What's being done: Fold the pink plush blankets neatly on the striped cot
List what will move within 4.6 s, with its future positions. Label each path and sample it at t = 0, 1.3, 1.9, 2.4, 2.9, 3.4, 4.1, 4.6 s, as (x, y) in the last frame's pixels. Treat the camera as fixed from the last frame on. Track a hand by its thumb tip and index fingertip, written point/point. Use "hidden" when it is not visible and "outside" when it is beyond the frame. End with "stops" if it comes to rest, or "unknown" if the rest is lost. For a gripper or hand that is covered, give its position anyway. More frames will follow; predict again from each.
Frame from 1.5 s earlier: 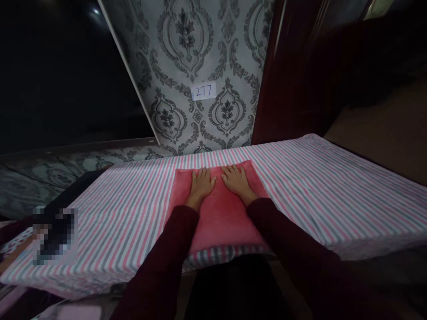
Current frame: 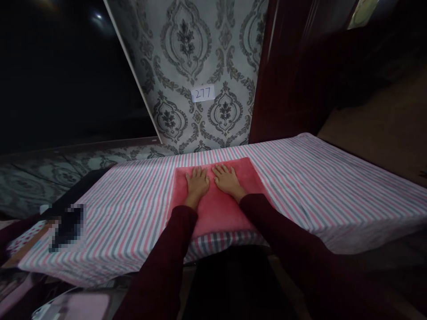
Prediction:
left hand: (207, 178)/(206, 170) (220, 202)/(218, 189) (194, 212)/(189, 198) (187, 204)/(189, 191) (212, 194)/(215, 184) (220, 183)/(222, 178) (242, 180)/(246, 170) (235, 176)/(239, 167)
right hand: (216, 178)/(212, 170) (225, 202)/(221, 189) (246, 204)/(248, 190) (247, 203)/(242, 189) (223, 220)/(212, 205) (238, 238)/(224, 221) (245, 228)/(233, 209) (253, 248)/(237, 228)

